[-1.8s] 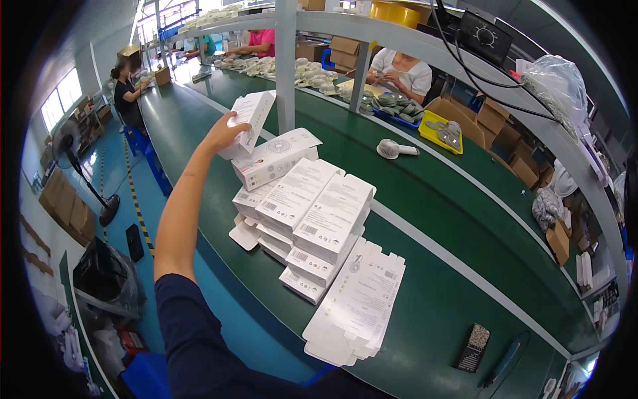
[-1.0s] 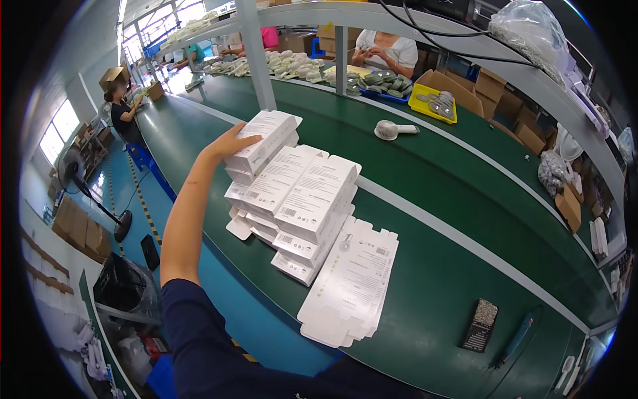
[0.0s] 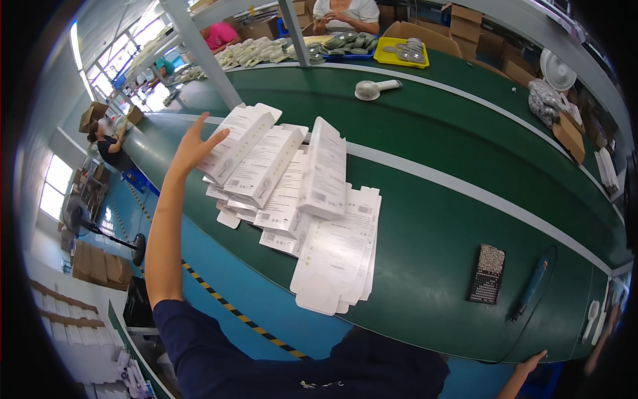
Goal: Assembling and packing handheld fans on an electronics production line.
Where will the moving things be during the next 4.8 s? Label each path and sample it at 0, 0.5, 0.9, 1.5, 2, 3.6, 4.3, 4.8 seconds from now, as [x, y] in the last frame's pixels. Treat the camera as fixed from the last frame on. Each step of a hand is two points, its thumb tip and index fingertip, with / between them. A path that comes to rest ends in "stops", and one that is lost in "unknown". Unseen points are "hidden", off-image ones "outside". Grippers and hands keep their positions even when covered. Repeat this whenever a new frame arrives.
white folded fan box: [325, 169] [325, 169] [394, 151] [278, 161] [286, 167] stops
white handheld fan: [376, 89] [376, 89] [376, 89] [376, 89] [376, 89] [372, 115] [394, 314] [399, 326]
teal electric screwdriver: [530, 286] [530, 286] [530, 286] [530, 286] [530, 286] [530, 286] [554, 296] [539, 262]
left hand: [226, 133]/[208, 112] [389, 203]/[369, 157] [423, 187]/[396, 154] [291, 201]/[277, 175] [286, 200]/[279, 180] [431, 112]/[426, 105] [454, 286]/[448, 267] [450, 282]/[445, 266]
right hand: [548, 348]/[537, 346] [546, 346]/[535, 349] [545, 346]/[533, 351] [542, 348]/[530, 349] [541, 351]/[531, 350] [531, 334]/[538, 331] [558, 319]/[551, 272] [546, 283]/[528, 238]

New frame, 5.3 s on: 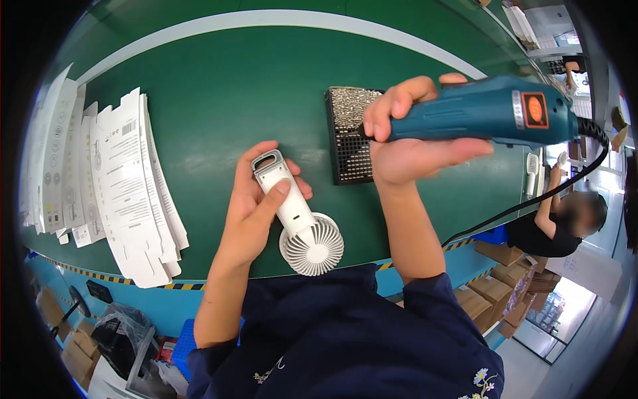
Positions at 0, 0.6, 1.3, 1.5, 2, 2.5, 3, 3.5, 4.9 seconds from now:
white handheld fan: [298, 216] [303, 211] [311, 211] stops
teal electric screwdriver: [469, 115] [462, 106] [476, 172] [468, 169] [441, 157] [472, 168] [462, 113] [457, 109] [486, 203]
left hand: [286, 178]/[277, 144] [303, 165]/[296, 139] [318, 170]/[307, 138] stops
right hand: [502, 165]/[441, 67] [491, 153]/[421, 63] [518, 247]/[482, 94] [500, 254]/[454, 90] [427, 191]/[412, 94] [505, 231]/[456, 86] [493, 165]/[425, 67] [488, 159]/[419, 66] [536, 256]/[508, 117]

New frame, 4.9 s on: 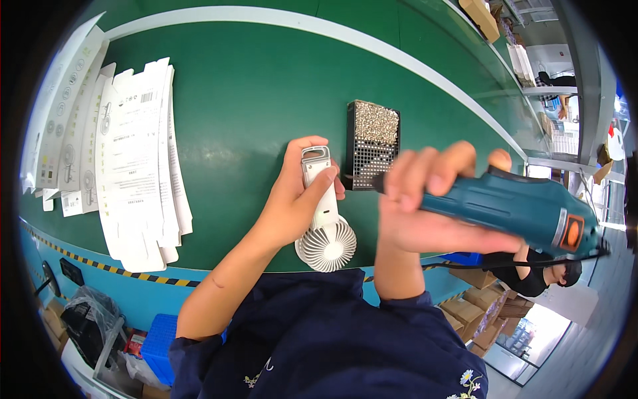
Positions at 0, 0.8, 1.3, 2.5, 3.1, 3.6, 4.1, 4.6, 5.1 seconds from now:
white handheld fan: [324, 212] [334, 224] [333, 249] [282, 177] [279, 189] [279, 204] [293, 212] [267, 188] [398, 177]
teal electric screwdriver: [488, 204] [427, 218] [439, 221] [440, 183] stops
left hand: [332, 171]/[326, 143] [279, 224]/[295, 201] [288, 285]/[313, 266] [282, 180]/[308, 170] [303, 182]/[304, 198] [321, 224]/[320, 220] [308, 247]/[334, 219] [316, 221]/[307, 176] [330, 269]/[339, 218]
right hand: [521, 253]/[506, 146] [375, 238]/[393, 213] [397, 232]/[412, 211] [301, 245]/[296, 250] [306, 273]/[301, 278] [311, 270]/[302, 271] [303, 277]/[298, 275] [314, 250]/[328, 225] [372, 225]/[386, 196]

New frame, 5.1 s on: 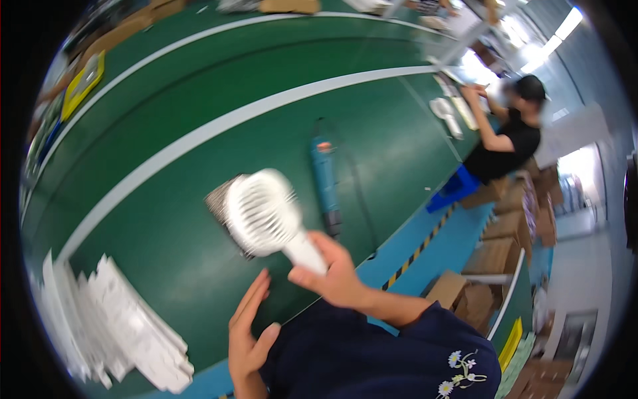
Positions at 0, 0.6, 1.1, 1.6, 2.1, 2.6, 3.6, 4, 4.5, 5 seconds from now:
white handheld fan: [279, 224] [439, 123] [456, 115] [451, 118] stops
white printed carton blank: [138, 324] [138, 324] [138, 324] [138, 324] [167, 321] [248, 374] [248, 326] [244, 332] [254, 336] [259, 334]
left hand: [279, 326]/[266, 284] [247, 313]/[245, 304] [260, 307]/[256, 301] [148, 310]/[108, 309] [207, 340]/[168, 330] [245, 339]/[213, 323] [282, 332]/[238, 309] [235, 332]/[212, 309] [252, 345]/[244, 327] [248, 333]/[248, 311]
right hand: [291, 273]/[292, 240] [439, 135]/[448, 133] [450, 120]/[460, 117] [444, 178]/[444, 160] [191, 329]/[186, 301] [298, 364]/[275, 321] [270, 320]/[263, 283] [275, 302]/[269, 276] [280, 314]/[273, 303] [278, 309]/[269, 303]

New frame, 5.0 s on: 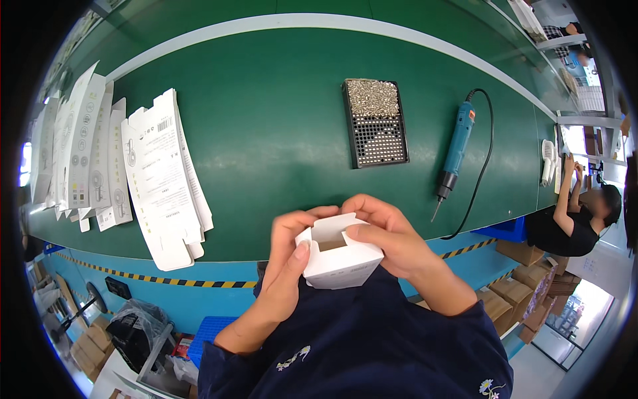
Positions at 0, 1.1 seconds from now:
white printed carton blank: [337, 251] [348, 266]
left hand: [307, 242]/[316, 218] [320, 259]/[325, 242]
right hand: [350, 232]/[342, 220] [347, 253]/[342, 247]

